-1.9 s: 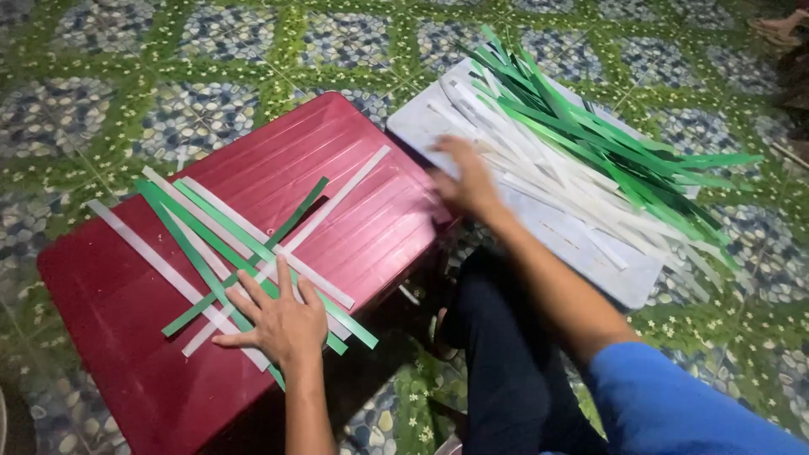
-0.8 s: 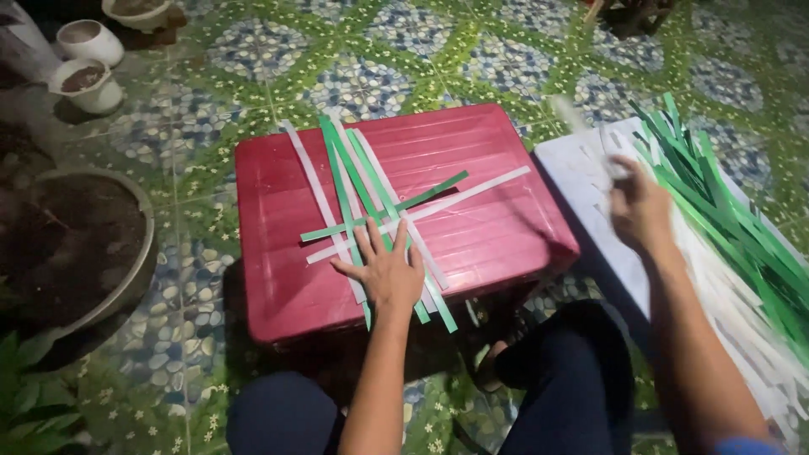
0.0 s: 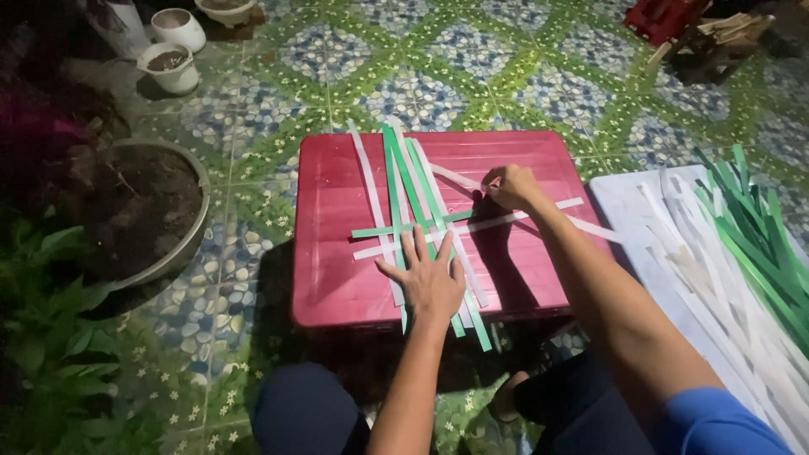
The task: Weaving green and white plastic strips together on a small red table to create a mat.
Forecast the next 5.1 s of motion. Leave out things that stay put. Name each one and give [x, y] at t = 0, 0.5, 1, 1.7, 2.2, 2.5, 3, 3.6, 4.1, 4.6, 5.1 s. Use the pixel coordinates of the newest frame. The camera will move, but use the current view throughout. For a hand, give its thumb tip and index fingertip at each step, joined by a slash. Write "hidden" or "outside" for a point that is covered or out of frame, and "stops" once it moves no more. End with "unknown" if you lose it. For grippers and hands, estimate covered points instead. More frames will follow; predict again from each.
white plastic strip: [521, 201] [518, 201] [525, 192] [519, 200] [517, 199] [508, 191] [508, 193] [518, 182] [515, 179] [512, 183] [507, 185]
right hand: [489, 188]/[483, 182] [488, 187]/[478, 183] [489, 187]/[475, 181] [479, 192]/[469, 184] [480, 194]/[468, 186] [467, 190]/[457, 185] [461, 188]/[452, 187] [463, 194]/[453, 197] [458, 195]/[448, 190] [458, 190]/[445, 187] [453, 197]/[442, 198]

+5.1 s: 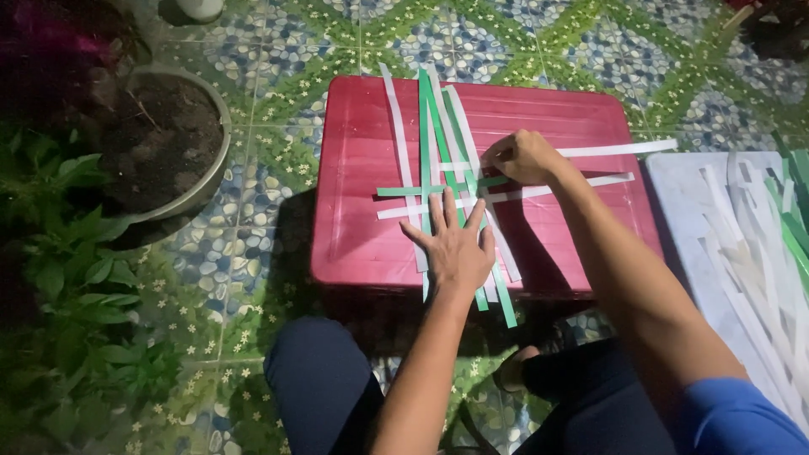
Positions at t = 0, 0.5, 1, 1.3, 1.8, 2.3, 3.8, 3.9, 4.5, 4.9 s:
white plastic strip: [556, 154] [536, 166] [529, 167] [529, 167] [522, 166] [525, 162] [510, 160] [511, 161] [513, 178] [496, 164]
left hand: [486, 228]/[482, 202] [484, 241]/[475, 228] [463, 249]/[459, 237] [455, 250]/[454, 240] [460, 246]/[475, 203] [475, 249]/[471, 237] [457, 245]/[478, 198] [466, 240]/[480, 204] [481, 232]/[475, 213] [482, 236]/[476, 213]
right hand: [492, 161]/[480, 161] [464, 171]/[461, 146] [437, 177]/[426, 155] [430, 174]/[421, 163] [431, 166]/[431, 149] [447, 165]/[451, 149] [417, 164]/[410, 161] [415, 163]/[407, 158] [413, 148]/[405, 147] [401, 160]/[394, 147]

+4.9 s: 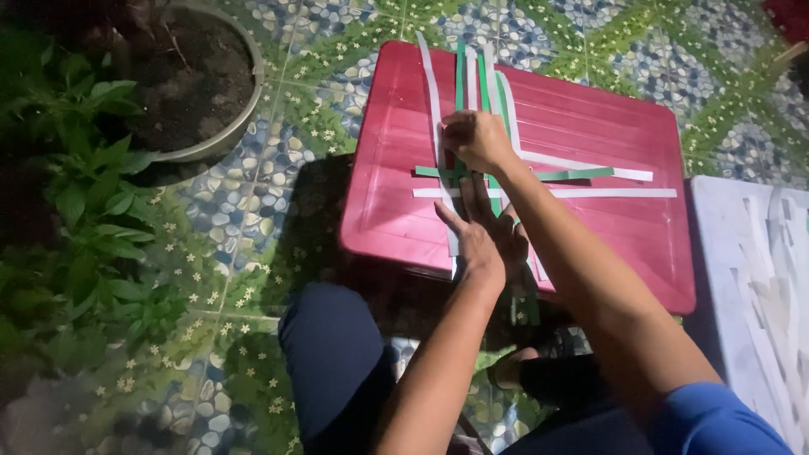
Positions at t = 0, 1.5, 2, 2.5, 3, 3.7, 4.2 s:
left hand: [519, 230]/[514, 206] [520, 235]/[511, 225] [521, 236]/[511, 227] [519, 238]/[507, 235] [506, 242]/[499, 234] [508, 246]/[506, 236] [514, 243]/[506, 234]
right hand: [444, 139]/[439, 124] [503, 166]/[483, 158] [512, 188]/[488, 159] [511, 207]/[488, 164] [507, 207]/[488, 160] [506, 194]/[487, 163] [505, 196]/[486, 162]

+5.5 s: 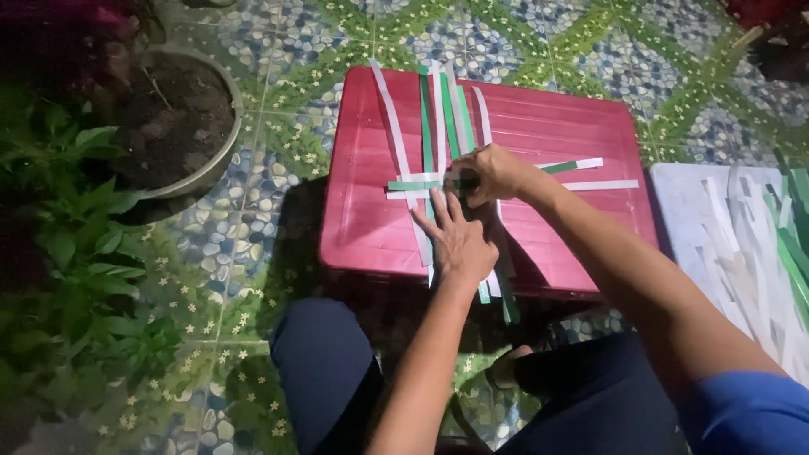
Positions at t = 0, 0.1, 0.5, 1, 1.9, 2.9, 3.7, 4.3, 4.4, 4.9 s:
white plastic strip: [501, 172] [501, 172] [501, 171] [499, 165] [497, 161] stops
left hand: [486, 239]/[479, 234] [487, 240]/[479, 232] [481, 241]/[476, 235] [498, 221]/[462, 194] [485, 228]/[483, 208] [492, 224]/[493, 201] [483, 237]/[473, 231] [460, 239]/[455, 231] [460, 241]/[456, 230] [458, 231]/[462, 222]
right hand: [472, 205]/[453, 175] [473, 204]/[452, 174] [471, 203]/[453, 172] [416, 191]/[418, 151] [414, 209]/[405, 173] [423, 204]/[407, 174] [465, 161]/[452, 138] [439, 182]/[463, 136] [439, 183]/[466, 138] [449, 180]/[461, 139]

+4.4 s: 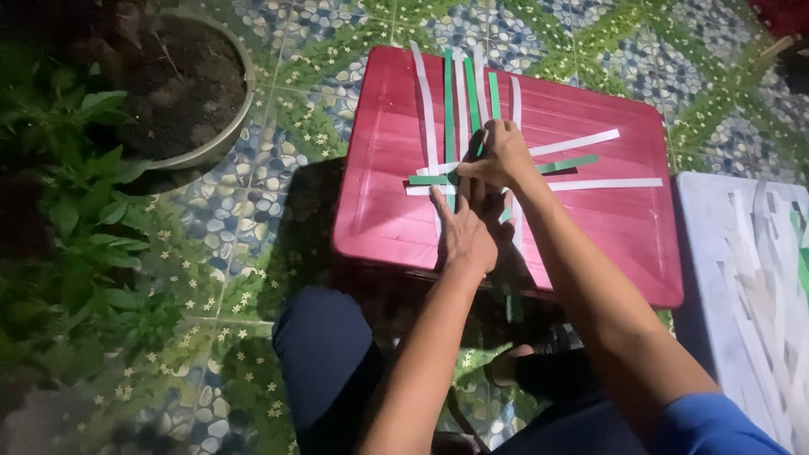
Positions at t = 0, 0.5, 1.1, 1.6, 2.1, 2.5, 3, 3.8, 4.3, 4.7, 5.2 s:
left hand: [479, 239]/[474, 227] [477, 229]/[481, 219] [473, 223]/[481, 197] [485, 234]/[479, 216] [506, 224]/[494, 204] [510, 219]/[496, 186] [508, 222]/[503, 193] stops
right hand: [459, 176]/[491, 131] [469, 173]/[485, 131] [463, 168]/[458, 124] [472, 170]/[460, 146] [435, 172]/[458, 145] [441, 155]/[461, 137] [435, 172]/[456, 142] [455, 179]/[454, 141] [457, 176]/[454, 137] [449, 179]/[455, 137] [461, 177]/[445, 130]

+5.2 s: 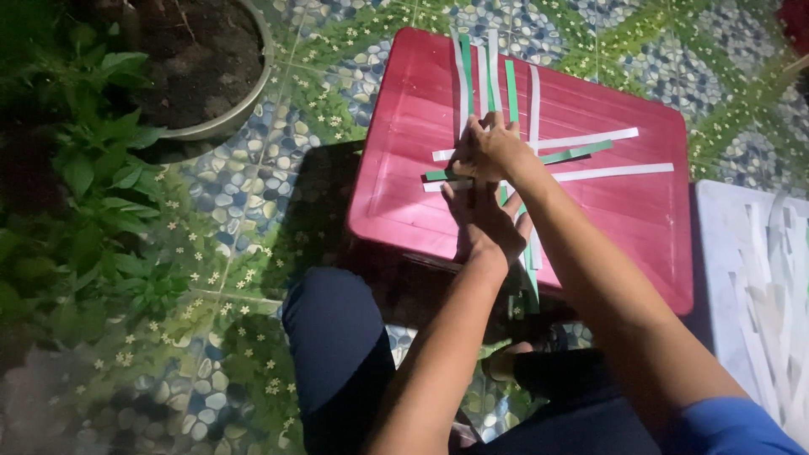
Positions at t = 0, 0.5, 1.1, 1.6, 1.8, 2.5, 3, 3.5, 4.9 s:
left hand: [527, 214]/[522, 188] [537, 199]/[517, 173] [542, 198]/[526, 172] [527, 205]/[522, 174] [530, 207]/[513, 180] [506, 206]/[517, 173] [506, 207]/[512, 176] [511, 208]/[512, 186] [538, 200]/[532, 177]
right hand: [479, 169]/[467, 120] [481, 185]/[471, 122] [461, 168]/[468, 124] [464, 170]/[469, 123] [471, 167]/[476, 120] [503, 157]/[498, 140] [502, 157]/[501, 137] [504, 157]/[500, 134] [550, 167]/[545, 146]

